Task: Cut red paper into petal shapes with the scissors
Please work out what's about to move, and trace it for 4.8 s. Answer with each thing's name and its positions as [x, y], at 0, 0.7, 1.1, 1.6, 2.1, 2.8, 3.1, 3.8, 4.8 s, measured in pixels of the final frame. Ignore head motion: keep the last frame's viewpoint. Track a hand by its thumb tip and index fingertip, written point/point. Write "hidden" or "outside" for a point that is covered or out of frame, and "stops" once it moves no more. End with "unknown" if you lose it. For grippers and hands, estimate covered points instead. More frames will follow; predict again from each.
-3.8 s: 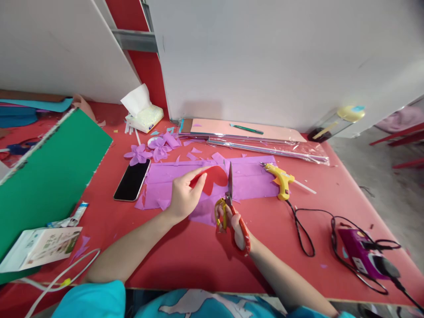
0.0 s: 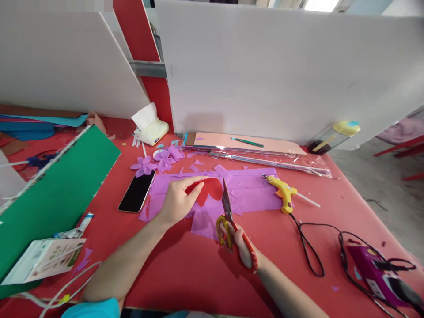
red petal-shaped paper with purple backing: [208, 189] [209, 192] [211, 195] [216, 196] [215, 196] [213, 196] [211, 196] [211, 197] [207, 195]
left hand: [203, 183]/[208, 178] [204, 186]/[211, 181] [206, 189]/[214, 184] [210, 190]/[218, 186] [210, 190]/[218, 186] [208, 191]/[216, 185] [207, 189]/[215, 185] [206, 189]/[214, 185] [204, 187]/[209, 183]
right hand: [240, 228]/[227, 240] [236, 229]/[223, 237] [240, 228]/[221, 235] [244, 230]/[224, 235] [241, 228]/[226, 235] [237, 228]/[229, 238] [234, 225]/[230, 238] [226, 225]/[228, 237] [228, 226]/[231, 240]

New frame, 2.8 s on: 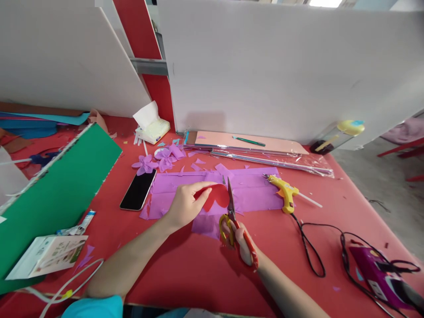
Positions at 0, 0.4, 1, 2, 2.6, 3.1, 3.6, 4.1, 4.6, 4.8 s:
red petal-shaped paper with purple backing: [215, 195] [213, 195] [212, 196] [209, 193] [206, 198] [206, 201] stops
right hand: [238, 227]/[230, 237] [235, 224]/[231, 237] [227, 224]/[229, 236] [229, 225]/[232, 239] [240, 235]/[217, 228] [240, 237]/[215, 230] [237, 234]/[215, 232] [243, 235]/[217, 237] [244, 237]/[217, 236] [242, 237]/[215, 231]

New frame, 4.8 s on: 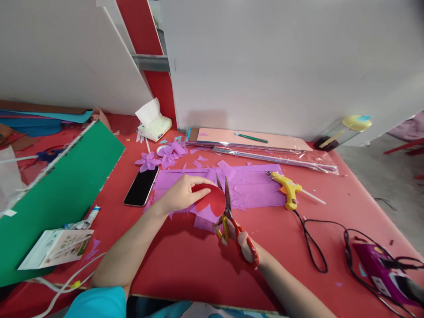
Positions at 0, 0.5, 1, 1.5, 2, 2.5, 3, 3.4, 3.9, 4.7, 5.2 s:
scissors with red and yellow handles: [229, 215] [230, 216] [229, 218] [230, 218] [237, 211] [248, 204] [243, 199] [246, 206] [242, 206] stops
red petal-shaped paper with purple backing: [211, 198] [212, 198] [212, 199] [211, 200] [216, 201] [218, 210] [215, 215] [215, 206] [214, 211] [209, 203] [210, 201]
left hand: [209, 190]/[218, 187] [210, 190]/[218, 188] [209, 191]/[218, 188] [210, 192]/[218, 190] [214, 193]/[221, 189] [216, 205]/[218, 198] [210, 215]/[207, 209] [208, 211]/[204, 206] [216, 209]/[213, 207] [203, 203]/[210, 206] [210, 210]/[211, 201]
right hand: [245, 232]/[217, 226] [248, 231]/[221, 235] [248, 233]/[224, 239] [237, 222]/[228, 237] [256, 215]/[226, 223] [226, 213]/[232, 212] [226, 209]/[233, 208] [223, 209]/[234, 210] [223, 213]/[233, 213] [221, 213]/[231, 213] [224, 210]/[233, 212]

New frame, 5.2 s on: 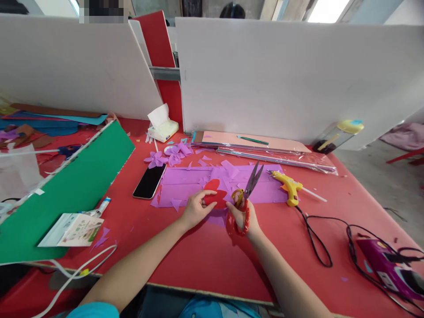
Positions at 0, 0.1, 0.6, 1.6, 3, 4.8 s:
red petal-shaped paper with purple backing: [215, 194] [215, 194] [207, 186] [227, 169] [231, 175] [231, 173]
left hand: [215, 203]/[216, 194] [215, 202]/[216, 194] [208, 193]/[209, 185] [231, 179]/[228, 168] [233, 185]/[232, 173] [233, 184]/[232, 172]
right hand: [228, 202]/[237, 204] [228, 202]/[236, 204] [231, 200]/[232, 201] [233, 213]/[224, 200] unknown

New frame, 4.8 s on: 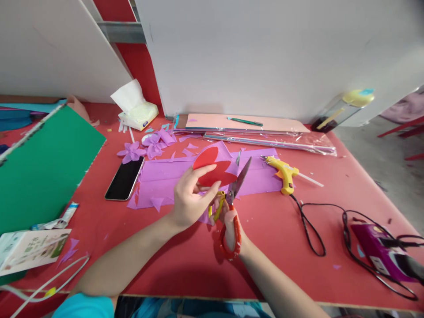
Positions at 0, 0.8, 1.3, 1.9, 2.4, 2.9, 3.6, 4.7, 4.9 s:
scissors with red and yellow handles: [230, 201] [232, 199] [232, 192] [244, 166] [240, 152] [247, 150] hidden [220, 207] [219, 207]
red petal-shaped paper with purple backing: [213, 169] [211, 165] [199, 163] [202, 179] [202, 183] [206, 169] [182, 150] [188, 153] [189, 153]
left hand: [217, 181]/[214, 168] [214, 179]/[213, 164] [200, 177]/[203, 159] [198, 195]/[210, 181] [194, 187]/[199, 184] [205, 188]/[212, 183] [190, 169]/[193, 159] [200, 171]/[199, 161] [201, 172]/[201, 161]
right hand: [234, 211]/[213, 209] [230, 201]/[221, 217] [233, 198]/[216, 199] [218, 179]/[221, 174] [212, 169]/[218, 170] [218, 161]/[221, 162] unknown

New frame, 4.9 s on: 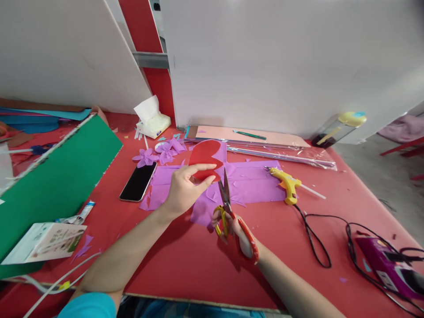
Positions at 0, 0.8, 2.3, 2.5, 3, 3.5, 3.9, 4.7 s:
red petal-shaped paper with purple backing: [205, 159] [203, 158] [216, 170] stops
left hand: [214, 176]/[214, 167] [213, 175]/[212, 164] [222, 187]/[225, 176] [223, 187]/[225, 175] [222, 188]/[225, 175] [220, 186]/[223, 172] [217, 187]/[222, 169] [216, 190]/[223, 170]
right hand: [235, 219]/[216, 222] [235, 219]/[217, 223] [241, 225]/[217, 217] [241, 225]/[218, 217] [241, 225]/[218, 218] [238, 222]/[221, 223] [237, 222]/[222, 229] [243, 227]/[214, 221]

